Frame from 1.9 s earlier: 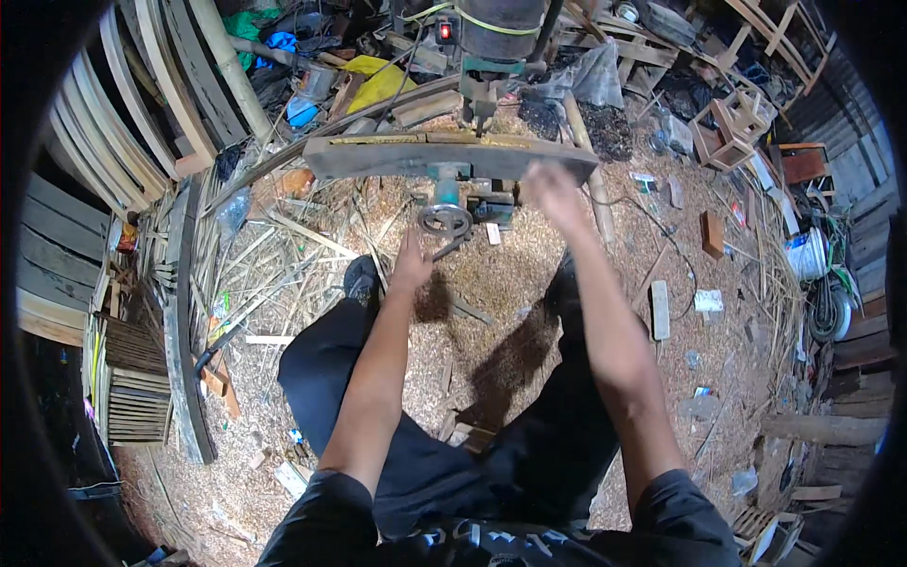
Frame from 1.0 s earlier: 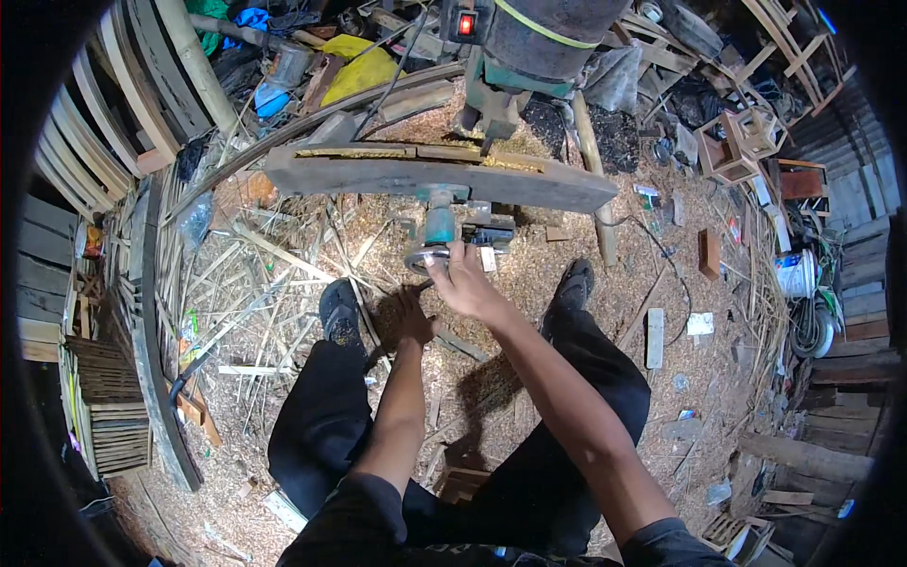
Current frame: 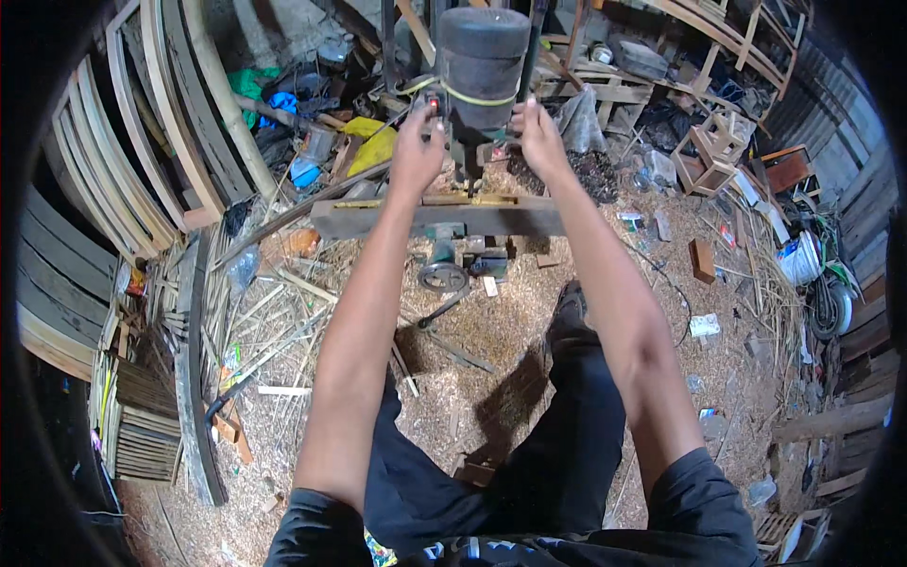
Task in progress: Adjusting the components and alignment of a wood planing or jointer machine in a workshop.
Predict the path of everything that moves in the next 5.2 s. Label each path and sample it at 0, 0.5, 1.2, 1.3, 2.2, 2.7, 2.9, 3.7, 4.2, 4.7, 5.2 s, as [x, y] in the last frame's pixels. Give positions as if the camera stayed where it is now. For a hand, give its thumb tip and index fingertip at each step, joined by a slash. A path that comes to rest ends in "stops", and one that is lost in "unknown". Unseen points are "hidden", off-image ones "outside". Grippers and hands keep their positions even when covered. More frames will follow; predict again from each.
metal vise handwheel: [442, 278] [442, 278] [442, 278] [470, 283] [449, 278] stops
long teal feed lever: [531, 50] [560, 32] [539, 167] [553, 171] [519, 214] [513, 214] [525, 199] [528, 191] [519, 218] [520, 207] [524, 91]
left hand: [440, 124]/[429, 105] [523, 62]/[505, 21] [470, 234]/[455, 213] [461, 263]/[450, 250] [456, 279]/[449, 266] [451, 281]/[445, 269] [465, 288]/[447, 265] [452, 279]/[448, 265] [454, 284]/[449, 273] [454, 277]/[450, 265] [450, 277]/[444, 263]
right hand: [530, 101]/[516, 111] outside [568, 179]/[552, 187] [553, 171]/[540, 170] [513, 279]/[528, 267] [512, 278]/[523, 268] [530, 246]/[536, 252] [541, 236]/[547, 234] [510, 282]/[521, 267] [521, 275]/[531, 258] [656, 161]/[613, 139]

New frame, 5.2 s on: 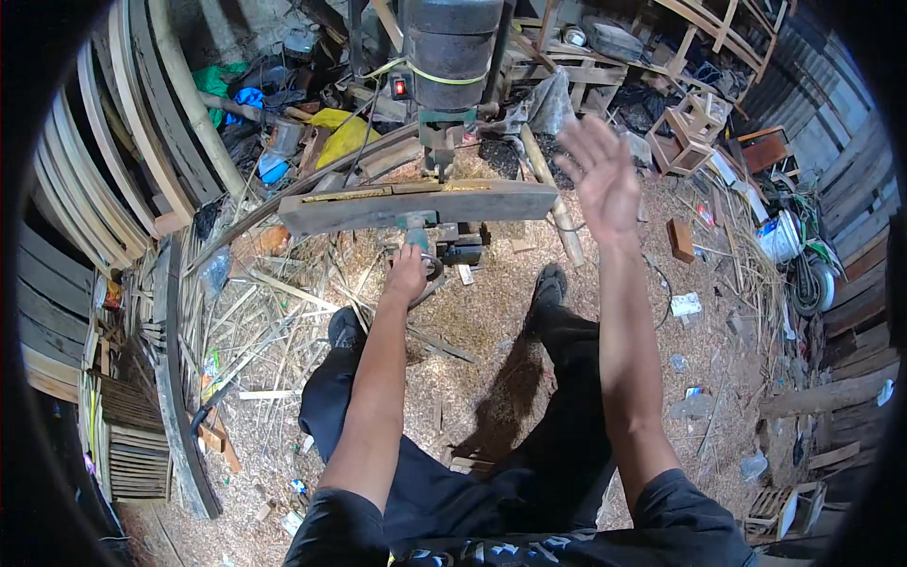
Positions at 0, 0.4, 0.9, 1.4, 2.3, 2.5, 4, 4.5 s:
left hand: [423, 264]/[416, 250] [423, 264]/[418, 251] [422, 259]/[413, 248] [406, 152]/[387, 112] [411, 141]/[400, 90] [411, 141]/[396, 100] [404, 281]/[402, 278] [401, 255]/[414, 264]
right hand: [637, 136]/[590, 114] [514, 196]/[504, 200] [453, 262]/[454, 255] [464, 173]/[471, 139] [480, 192]/[491, 153] [465, 148]/[473, 106] [480, 292]/[485, 283] [432, 252]/[440, 260]

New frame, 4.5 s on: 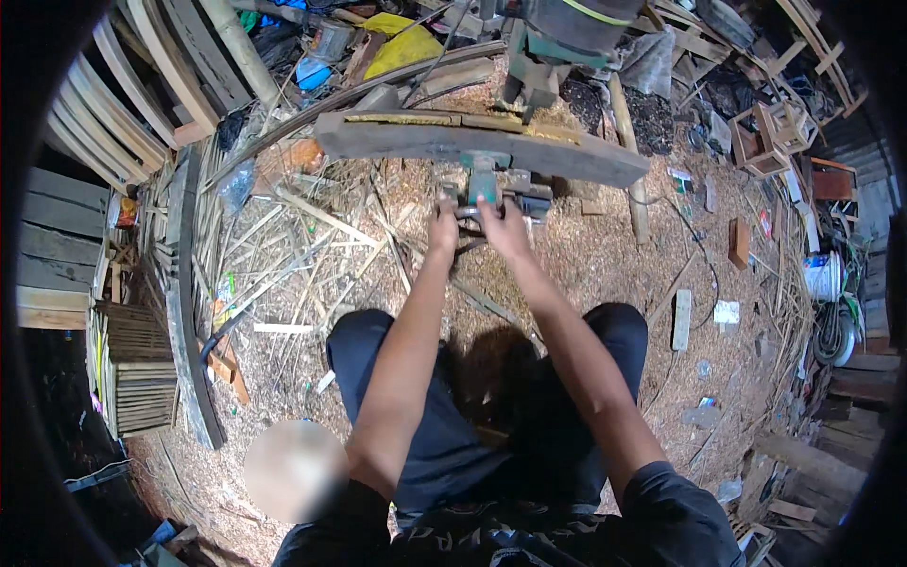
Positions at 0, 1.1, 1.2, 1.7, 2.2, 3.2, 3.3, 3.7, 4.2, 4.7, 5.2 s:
metal vise handwheel: [475, 213] [476, 221] [487, 218] [495, 221] [497, 212] [488, 221] [524, 216] [499, 221] [497, 223] [475, 228] [524, 216]
black lever with ball knob: [466, 245] [445, 241] [463, 237] [500, 249] stops
left hand: [442, 194]/[454, 203] [436, 237]/[429, 240] [452, 234]/[443, 235] [496, 238]/[479, 238] [472, 182]/[480, 201] [443, 215]/[453, 227] [482, 203]/[493, 215] [457, 214]/[468, 221] [447, 218]/[469, 228] [439, 224]/[454, 232] [476, 210]/[484, 218]
right hand: [482, 199]/[489, 208] [492, 202]/[489, 210] [504, 200]/[498, 208] [519, 205]/[510, 215] [509, 190]/[507, 201] [511, 205]/[501, 216] [547, 214]/[533, 224] [526, 212]/[505, 217] [526, 229]/[511, 231] [512, 196]/[507, 197] [546, 219]/[534, 220]

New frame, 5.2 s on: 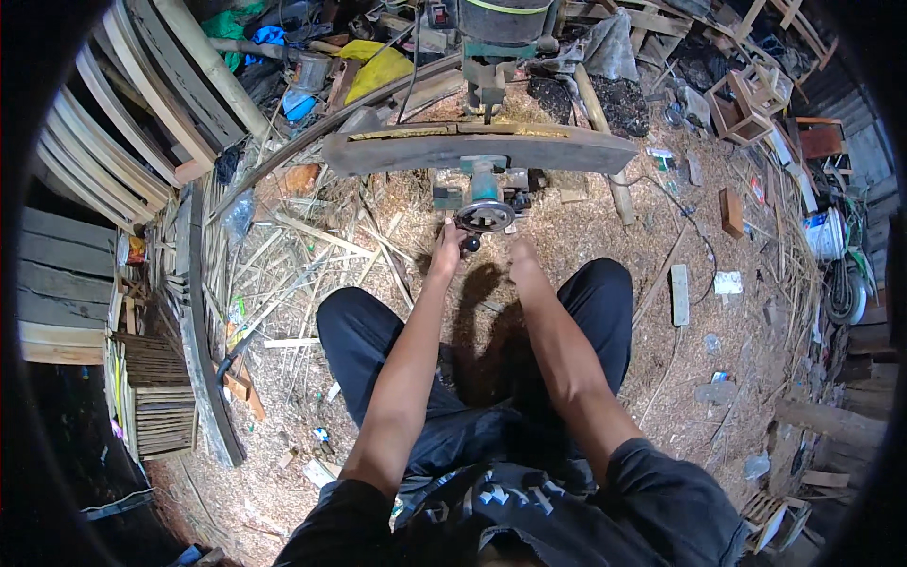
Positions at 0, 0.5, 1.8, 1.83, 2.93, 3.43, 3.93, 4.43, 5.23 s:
metal vise handwheel: [485, 215] [468, 222] stops
left hand: [448, 220]/[460, 228] [413, 194]/[411, 194] [449, 186]/[442, 145] [447, 186]/[441, 145] [433, 188]/[421, 145] [440, 187]/[425, 144] [445, 213]/[435, 200] [431, 227]/[434, 214] [459, 246]/[433, 223]
right hand: [516, 219]/[507, 223] [511, 193]/[518, 184] [542, 157]/[552, 143] [540, 158]/[551, 144] [515, 154]/[531, 141] [520, 154]/[534, 143] [485, 206]/[493, 204] [451, 248]/[487, 201] [486, 217]/[484, 207]

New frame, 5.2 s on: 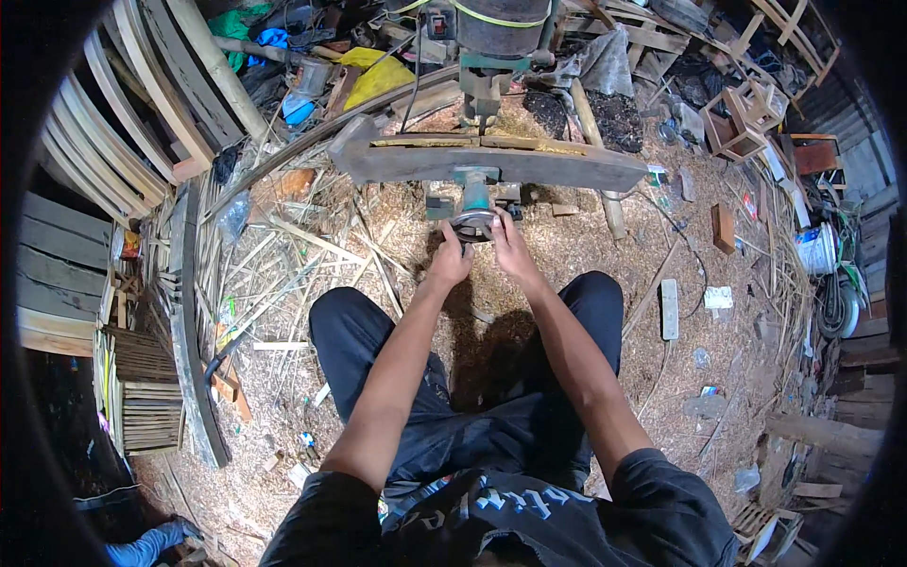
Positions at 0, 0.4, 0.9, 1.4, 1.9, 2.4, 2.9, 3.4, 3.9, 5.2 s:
metal vise handwheel: [475, 225] [466, 226] [475, 227] [492, 227] [493, 231] [494, 232] [492, 227] [489, 226] [488, 226] [475, 228]
black lever with ball knob: [463, 249] [453, 246] [475, 251] [498, 253] [482, 266] [492, 258] [504, 250] [502, 252] [502, 250] [491, 251]
left hand: [466, 247]/[441, 222] [450, 245]/[437, 229] [429, 236]/[438, 233] [473, 222]/[470, 215] [483, 225]/[476, 218] [484, 228]/[483, 218] [472, 223]/[470, 216] [480, 228]/[471, 210] [475, 228]/[464, 218] [450, 222]/[447, 218]
right hand: [495, 220]/[493, 209] [485, 222]/[486, 210] [458, 255]/[500, 208] [515, 260]/[520, 264] [504, 267]/[511, 285] [526, 259]/[529, 275] [516, 246]/[528, 262] [520, 247]/[523, 256] [519, 248]/[524, 258] [484, 247]/[494, 248]

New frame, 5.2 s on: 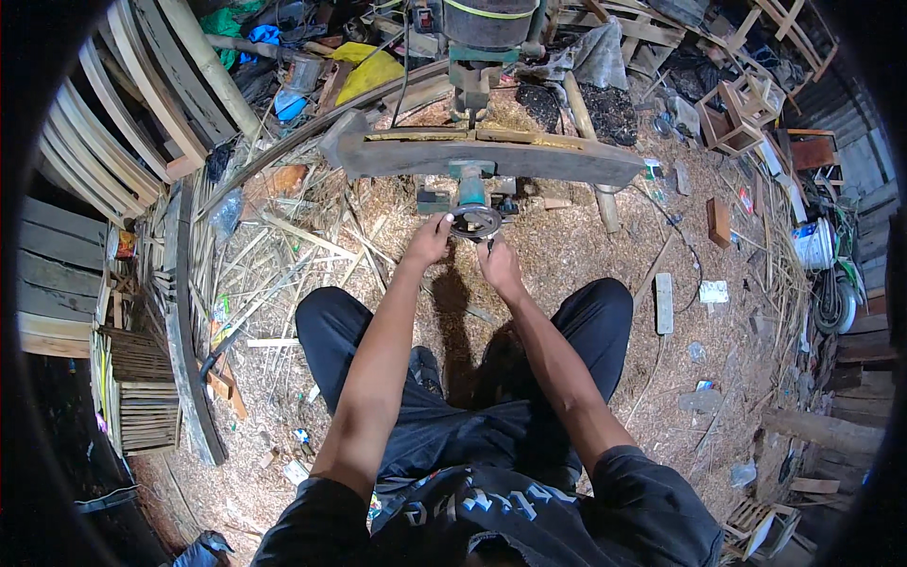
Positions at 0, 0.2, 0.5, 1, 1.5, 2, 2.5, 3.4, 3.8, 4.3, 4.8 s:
metal vise handwheel: [473, 223] [518, 217] [499, 224] [500, 225] [508, 223] [502, 225] [490, 227] [465, 218] [471, 218] [466, 231] [469, 229]
black lever with ball knob: [486, 245] [527, 242] [502, 250] [497, 253] [497, 253] [497, 253] [483, 260] [461, 248] [470, 248] [464, 254] [464, 254]
left hand: [448, 216]/[445, 212] [477, 216]/[471, 211] [482, 223]/[472, 212] [449, 193]/[442, 187] [491, 213]/[487, 208] [488, 216]/[481, 214] [481, 225]/[477, 210] [447, 203]/[454, 200] [431, 208]/[432, 217] [430, 221]/[433, 219] [445, 193]/[432, 170]
right hand: [482, 241]/[492, 243] [526, 246]/[530, 250] [498, 273]/[516, 260] [554, 219]/[548, 222] [533, 208]/[521, 209] [534, 215]/[514, 217] [492, 271]/[499, 267] [468, 241]/[472, 241] [472, 242]/[476, 243] [501, 232]/[506, 228] [529, 179]/[537, 176]

